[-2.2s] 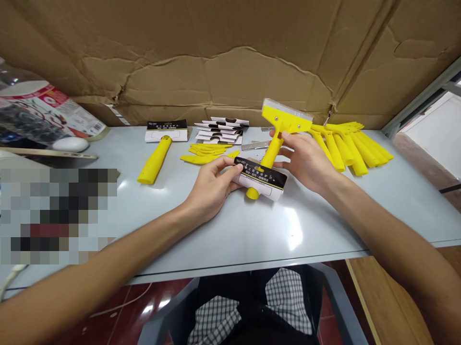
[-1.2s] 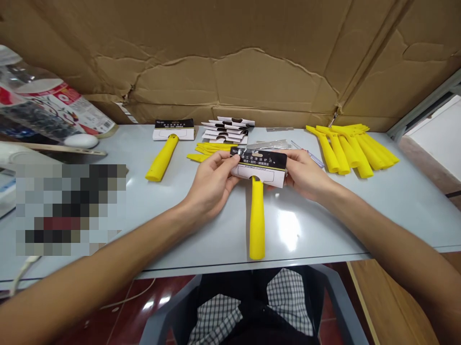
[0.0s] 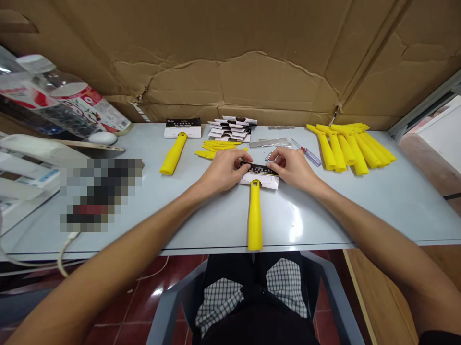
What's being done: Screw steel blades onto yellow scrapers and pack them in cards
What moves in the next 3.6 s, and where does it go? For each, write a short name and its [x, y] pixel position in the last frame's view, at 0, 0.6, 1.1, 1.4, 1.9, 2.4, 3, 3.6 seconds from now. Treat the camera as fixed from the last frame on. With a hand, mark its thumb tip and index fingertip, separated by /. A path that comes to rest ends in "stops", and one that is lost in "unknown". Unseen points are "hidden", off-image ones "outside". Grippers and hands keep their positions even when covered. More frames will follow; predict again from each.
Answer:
yellow scraper with blade: [255, 199] [264, 201] [259, 203] [259, 203] [259, 203] [259, 203] [260, 218] [281, 203]
black and white packaging card: [259, 176] [252, 177] [260, 175] [260, 175] [260, 175] [260, 175] [249, 172] [252, 171]
left hand: [250, 166]/[253, 165] [250, 168]/[254, 172] [251, 178]/[255, 168] [248, 181]/[251, 162] [238, 195]/[235, 174] [239, 195]/[236, 174] [237, 197]/[237, 184] [226, 188]/[225, 175]
right hand: [267, 165]/[270, 164] [259, 181]/[261, 176] [263, 222]/[259, 194] [274, 211]/[271, 186] [280, 191]/[286, 169] [280, 191]/[286, 170] [244, 187]/[256, 175] [269, 181]/[266, 173]

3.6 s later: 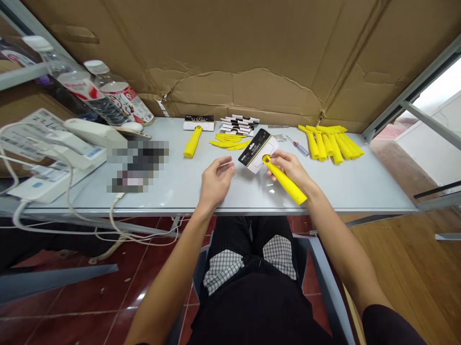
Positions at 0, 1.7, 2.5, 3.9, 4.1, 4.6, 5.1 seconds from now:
yellow scraper with blade: [277, 173] [241, 141] [187, 135] [193, 136] [194, 133] [201, 137] [201, 138]
black and white packaging card: [258, 150] [241, 117] [194, 121] [195, 119] [192, 121] [206, 124] [206, 124]
left hand: [236, 167]/[234, 158] [249, 157]/[238, 141] [189, 130]/[184, 128] [194, 147]/[189, 138] [193, 143]/[191, 141] [200, 143]/[195, 141] [225, 136]/[226, 132]
right hand: [268, 161]/[266, 157] [245, 113]/[255, 118] [248, 141]/[255, 138] [200, 115]/[212, 115] [201, 117]/[207, 115] [249, 130]/[246, 132] [283, 149]/[280, 151]

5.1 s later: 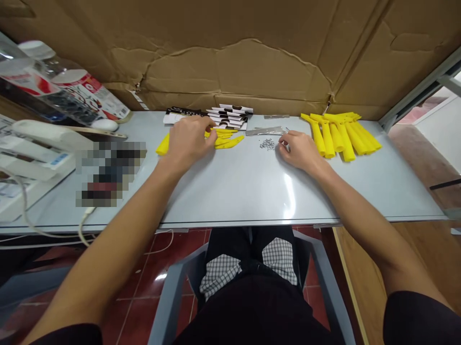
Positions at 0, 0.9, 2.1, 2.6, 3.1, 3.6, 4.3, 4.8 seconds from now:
yellow scraper handle: hidden hidden [347, 138] [305, 153] [254, 170] [256, 181] stops
left hand: [211, 132]/[213, 127] [225, 143]/[227, 142] [225, 145]/[226, 147] [225, 143]/[227, 146] [235, 147]/[236, 147] [242, 155]/[244, 155] [187, 107]/[206, 109] [209, 130]/[192, 128]
right hand: [281, 145]/[278, 147] [334, 132]/[335, 135] [345, 135]/[347, 143] unknown

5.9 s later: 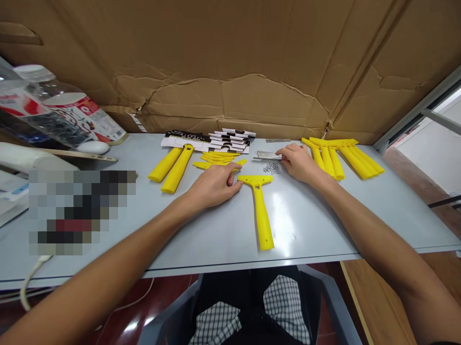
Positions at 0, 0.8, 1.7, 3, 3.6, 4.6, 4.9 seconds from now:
steel blade: [269, 155] [271, 154] [256, 165] [256, 168] [257, 169] [257, 176] [257, 176]
left hand: [238, 182]/[242, 173] [236, 173]/[240, 167] [241, 168]/[244, 165] [246, 176]/[243, 178] [244, 173]/[243, 163] stops
right hand: [284, 160]/[276, 159] [284, 150]/[280, 152] [270, 166]/[273, 165] [268, 171]/[272, 167] [268, 172]/[272, 167] [263, 176]/[267, 172] [264, 176]/[267, 170]

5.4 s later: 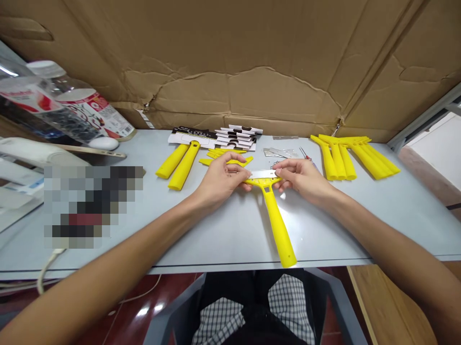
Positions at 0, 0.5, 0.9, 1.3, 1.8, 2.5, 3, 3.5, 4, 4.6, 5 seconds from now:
yellow plastic clamp plate: hidden hidden hidden hidden hidden [248, 160] [240, 153] [229, 146] [263, 174] stops
left hand: [252, 174]/[246, 164] [254, 171]/[247, 163] [251, 173]/[244, 162] [250, 173]/[241, 161] [249, 176]/[247, 165] [241, 169]/[253, 165] [242, 172]/[249, 171] [230, 152]/[238, 140] [254, 165]/[254, 164] [257, 175]/[250, 164] [255, 175]/[248, 162]
right hand: [270, 173]/[273, 171] [273, 173]/[274, 165] [272, 173]/[274, 168] [272, 174]/[273, 171] [273, 178]/[273, 173] [277, 175]/[277, 171] [275, 176]/[276, 172] [275, 176]/[276, 172] [277, 174]/[277, 169] [278, 173]/[279, 166] [277, 162]/[281, 165]

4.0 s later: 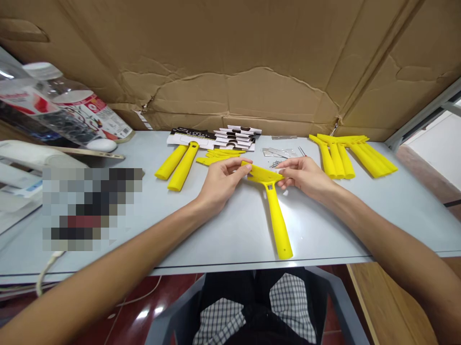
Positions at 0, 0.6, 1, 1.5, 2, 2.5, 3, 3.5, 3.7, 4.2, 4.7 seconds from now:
yellow scraper handle: [277, 211] [278, 211] [278, 210] [279, 211] [280, 206] [281, 208] [282, 209] [281, 210] [280, 216] [278, 223] [278, 223]
steel blade: hidden hidden hidden hidden [270, 166] [270, 168] [270, 169] [270, 171] [270, 175] [272, 180] [271, 179]
yellow plastic clamp plate: [262, 173] [264, 175] [263, 174] [264, 177] [267, 174] [267, 176] [268, 177] [270, 179] [271, 182] [272, 187] [272, 187]
left hand: [253, 165]/[253, 164] [257, 175]/[249, 164] [255, 175]/[247, 162] [258, 177]/[248, 165] [256, 172]/[259, 177] [258, 176]/[258, 181] [257, 175]/[260, 180] [257, 177]/[257, 184] [257, 179]/[258, 186] [260, 184]/[259, 190] [259, 183]/[259, 190]
right hand: [276, 174]/[277, 169] [278, 173]/[278, 166] [276, 161]/[280, 164] [274, 173]/[281, 164] [279, 172]/[284, 160] [277, 174]/[283, 163] [276, 176]/[282, 163] [306, 154]/[302, 155] [307, 158]/[301, 159] [294, 164]/[284, 164] [290, 172]/[285, 176]

